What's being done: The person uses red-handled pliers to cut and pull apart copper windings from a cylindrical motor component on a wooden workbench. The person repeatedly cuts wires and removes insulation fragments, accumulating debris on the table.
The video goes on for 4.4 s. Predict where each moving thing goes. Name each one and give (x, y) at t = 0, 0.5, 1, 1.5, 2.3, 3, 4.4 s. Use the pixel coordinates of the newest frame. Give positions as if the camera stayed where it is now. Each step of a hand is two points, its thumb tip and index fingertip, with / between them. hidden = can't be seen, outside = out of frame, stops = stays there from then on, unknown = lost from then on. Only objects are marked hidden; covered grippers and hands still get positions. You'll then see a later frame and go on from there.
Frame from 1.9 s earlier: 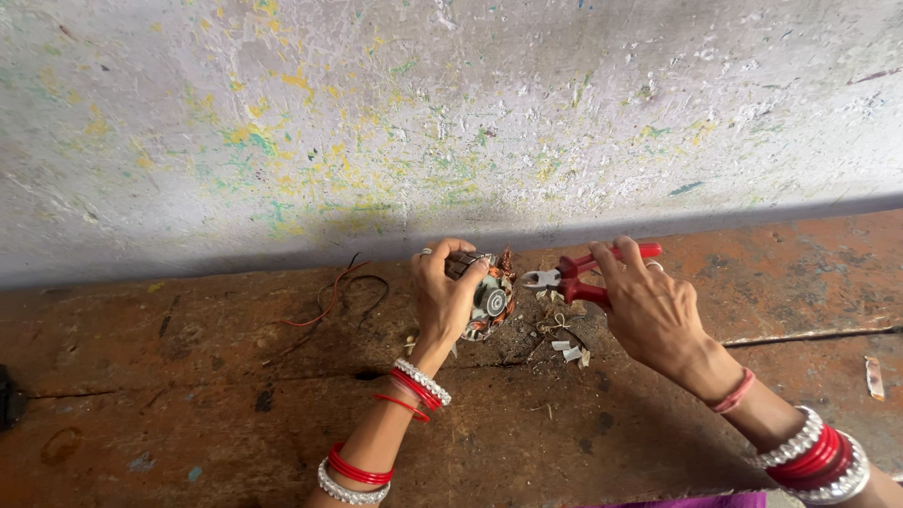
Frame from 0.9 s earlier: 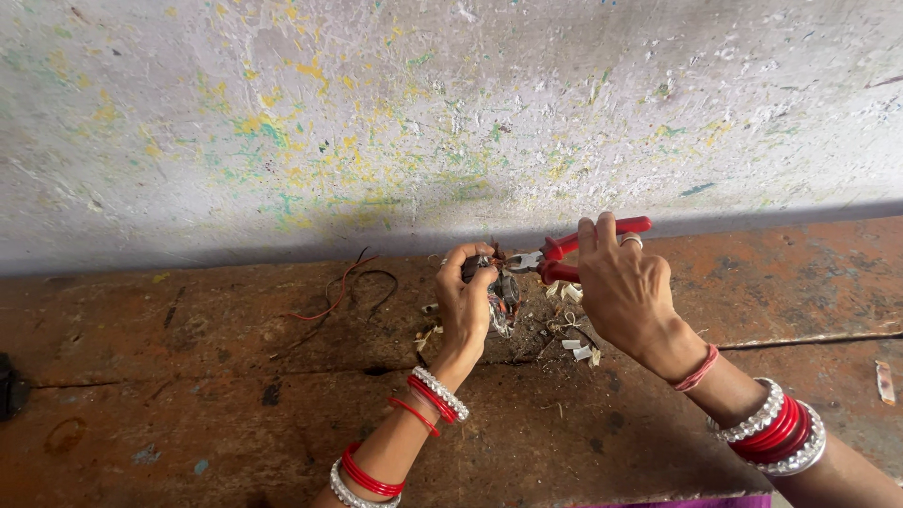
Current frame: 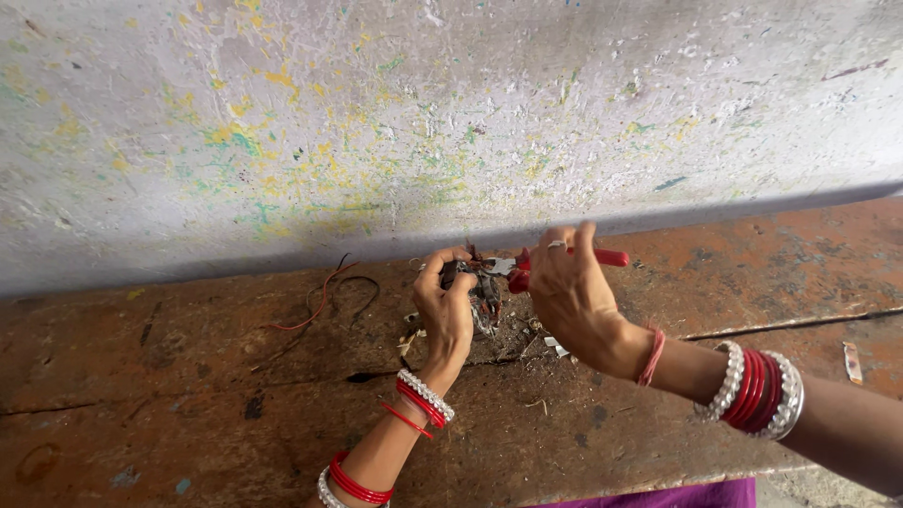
red-handled pliers: (539, 270) (538, 274) (569, 274) (578, 268) (580, 261) (562, 264) (563, 323)
round motor stator with copper windings: (473, 292) (471, 293) (481, 304) (481, 299) (486, 288) (483, 288) (503, 306)
left hand: (467, 277)/(470, 261) (465, 269)/(467, 258) (493, 280)/(488, 269) (484, 265)/(482, 252) (497, 278)/(482, 257) (494, 277)/(477, 253) (516, 298)/(513, 278)
right hand: (555, 277)/(569, 258) (539, 279)/(549, 266) (586, 280)/(565, 274) (593, 269)/(612, 261) (585, 269)/(589, 239) (594, 268)/(594, 242) (570, 316)/(565, 312)

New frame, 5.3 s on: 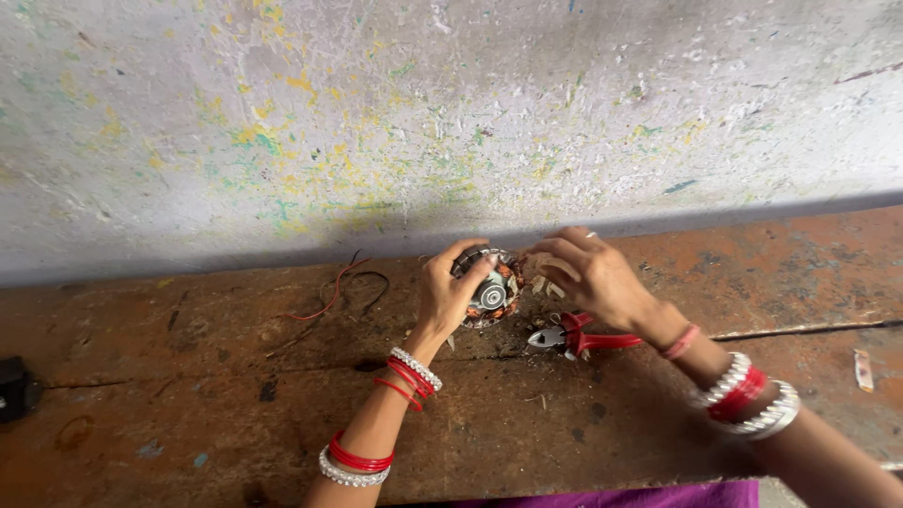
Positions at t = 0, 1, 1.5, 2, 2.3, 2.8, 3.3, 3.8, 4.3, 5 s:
red-handled pliers: (578, 336) (578, 336) (578, 336) (578, 336) (578, 336) (578, 336) (578, 336) (578, 336) (582, 319) (573, 282)
left hand: (488, 260)/(487, 249) (486, 258)/(491, 259) (486, 258)/(492, 259) (487, 256)/(493, 257) (488, 256)/(493, 257) (487, 256)/(493, 257) (489, 258)/(497, 260) (492, 266)/(494, 261) (510, 285)/(492, 252) (497, 269)/(483, 244)
right hand: (540, 272)/(527, 248) (522, 301)/(512, 272) (537, 266)/(524, 259) (511, 297)/(515, 260) (515, 288)/(518, 265) (514, 305)/(512, 256) (532, 245)/(523, 267) (607, 364)/(577, 300) (594, 315)/(603, 294) (581, 295)/(595, 261)

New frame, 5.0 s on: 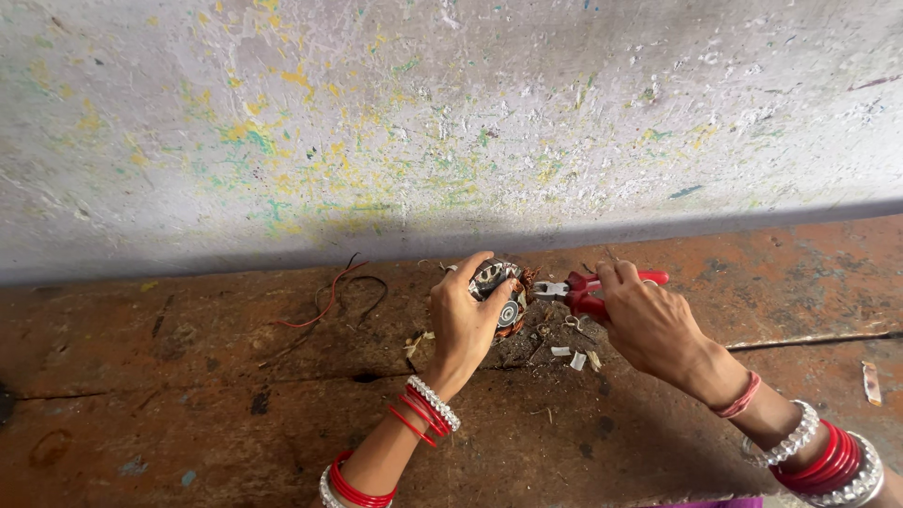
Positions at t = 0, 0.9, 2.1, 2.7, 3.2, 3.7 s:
red-handled pliers: (586, 294) (585, 299) (595, 338) (591, 351) stops
right hand: (594, 308)/(608, 271) (613, 315)/(594, 299) (596, 345)/(594, 314) (548, 314)/(540, 277) (546, 315)/(531, 274) (547, 313)/(534, 272)

